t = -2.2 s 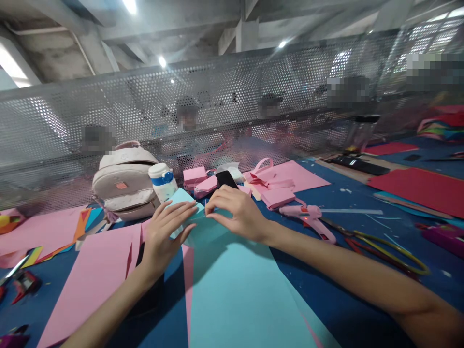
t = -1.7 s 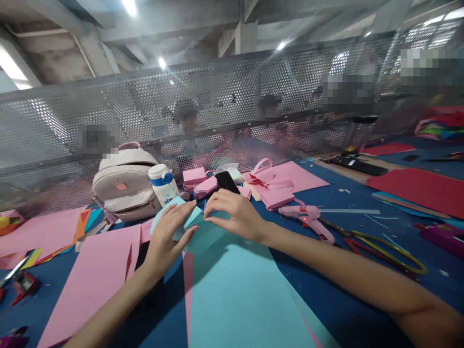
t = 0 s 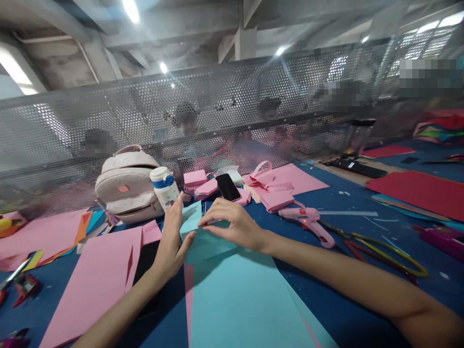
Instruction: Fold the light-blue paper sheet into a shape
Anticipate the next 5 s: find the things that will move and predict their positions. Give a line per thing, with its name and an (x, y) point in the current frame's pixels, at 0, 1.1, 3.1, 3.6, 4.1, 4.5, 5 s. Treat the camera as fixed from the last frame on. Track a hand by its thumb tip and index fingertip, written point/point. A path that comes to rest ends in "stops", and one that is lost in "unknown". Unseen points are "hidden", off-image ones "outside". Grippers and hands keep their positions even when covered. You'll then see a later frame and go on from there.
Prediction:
creased light-blue paper sheet: (200, 238) (204, 253) (234, 219) (233, 207) (229, 227) (235, 212) (237, 215)
left hand: (195, 229)/(184, 198) (202, 251)/(196, 203) (198, 246)/(196, 218) (193, 233)/(200, 222) (195, 228)/(195, 206) (207, 249)/(198, 214) (201, 247)/(198, 216)
right hand: (203, 228)/(199, 227) (196, 235)/(203, 245) (198, 245)/(192, 231) (197, 249)/(190, 240) (210, 246)/(212, 221) (209, 222)/(205, 226) (206, 226)/(206, 233)

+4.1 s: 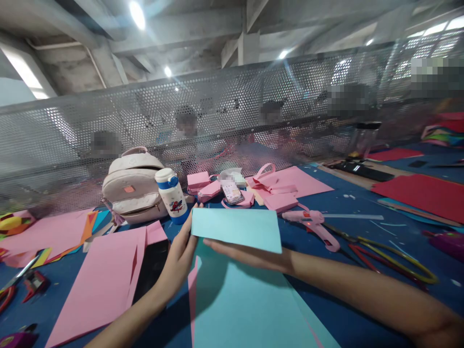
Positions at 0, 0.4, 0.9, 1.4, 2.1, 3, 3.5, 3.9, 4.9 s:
creased light-blue paper sheet: (233, 228) (239, 214) (241, 217) (245, 218) (230, 220) (256, 227) (240, 215) (242, 219) (238, 208)
left hand: (199, 229)/(200, 208) (211, 250)/(202, 215) (205, 247)/(202, 217) (205, 246)/(203, 217) (205, 236)/(213, 225) (199, 236)/(199, 204) (194, 231)/(194, 199) (197, 232)/(196, 200) (194, 225)/(199, 201)
right hand: (214, 246)/(217, 222) (213, 223)/(209, 227) (210, 227)/(210, 234) (212, 224)/(211, 239) (202, 256)/(196, 239) (210, 235)/(200, 225) (204, 223)/(201, 228) (202, 224)/(214, 239) (204, 220)/(226, 240)

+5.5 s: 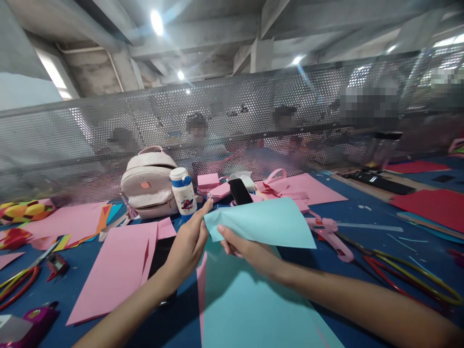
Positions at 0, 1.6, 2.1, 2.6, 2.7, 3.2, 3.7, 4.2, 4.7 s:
creased light-blue paper sheet: (255, 222) (251, 219) (226, 211) (222, 233) (221, 236) (220, 251) (218, 256) stops
left hand: (207, 220)/(213, 200) (192, 220)/(202, 201) (222, 232)/(221, 201) (233, 262)/(234, 211) (233, 262)/(234, 212) (227, 280)/(222, 249) (224, 297)/(217, 281) (225, 301)/(219, 295) (228, 304)/(222, 294)

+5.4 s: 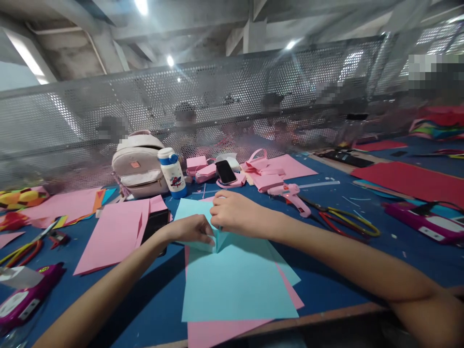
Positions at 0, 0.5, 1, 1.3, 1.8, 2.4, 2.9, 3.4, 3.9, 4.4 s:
creased light-blue paper sheet: (204, 215) (203, 211) (203, 212) (206, 207) (207, 190) (206, 191) (208, 194) (211, 189) (220, 185) (215, 184)
left hand: (216, 245)/(205, 247) (216, 243)/(207, 239) (214, 242)/(207, 243) (208, 201)/(211, 190) (211, 201)/(210, 177) (203, 202)/(216, 187) (204, 205)/(213, 186) (203, 200)/(197, 183) (214, 212)/(208, 216) (215, 210)/(210, 210)
right hand: (218, 224)/(222, 226) (213, 224)/(216, 229) (215, 231)/(216, 231) (213, 211)/(214, 209) (215, 194)/(216, 194) (213, 198)/(214, 197) (212, 202)/(215, 199) (216, 194)/(218, 195) (215, 207)/(220, 213) (212, 214)/(209, 212)

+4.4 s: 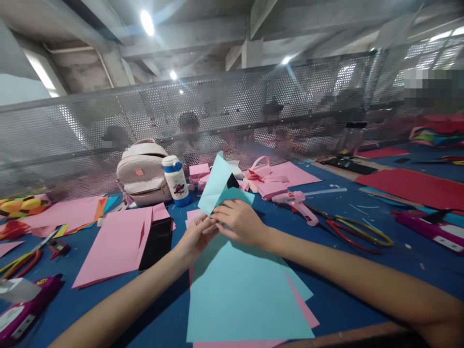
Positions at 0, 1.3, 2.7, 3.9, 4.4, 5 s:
creased light-blue paper sheet: (219, 191) (238, 235) (251, 240) (232, 224) (236, 230) (236, 230)
left hand: (220, 219)/(215, 219) (220, 234)/(205, 239) (250, 310)/(255, 295) (219, 266)/(228, 257) (219, 264)/(227, 256) (218, 277)/(231, 254)

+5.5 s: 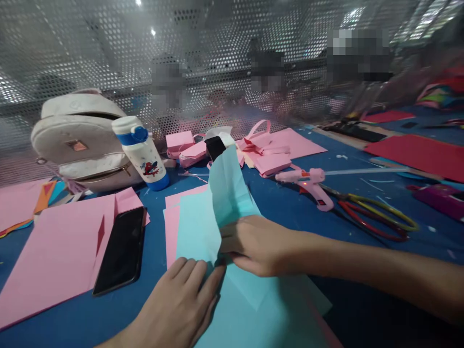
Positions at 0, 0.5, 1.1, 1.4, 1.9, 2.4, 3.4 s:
creased light-blue paper sheet: (233, 217) (225, 220) (233, 226) (238, 229) (228, 215) (224, 216) (223, 217)
left hand: (212, 291)/(224, 266) (219, 288)/(224, 270) (216, 289)/(228, 261) (202, 274)/(217, 253) (223, 287)/(221, 247) (229, 290)/(228, 251) (243, 307)/(238, 254)
right hand: (230, 258)/(229, 259) (230, 253)/(226, 257) (262, 254)/(261, 260) (255, 199)/(246, 204) (256, 218)/(250, 220) (244, 231)/(240, 235) (239, 245)/(230, 230)

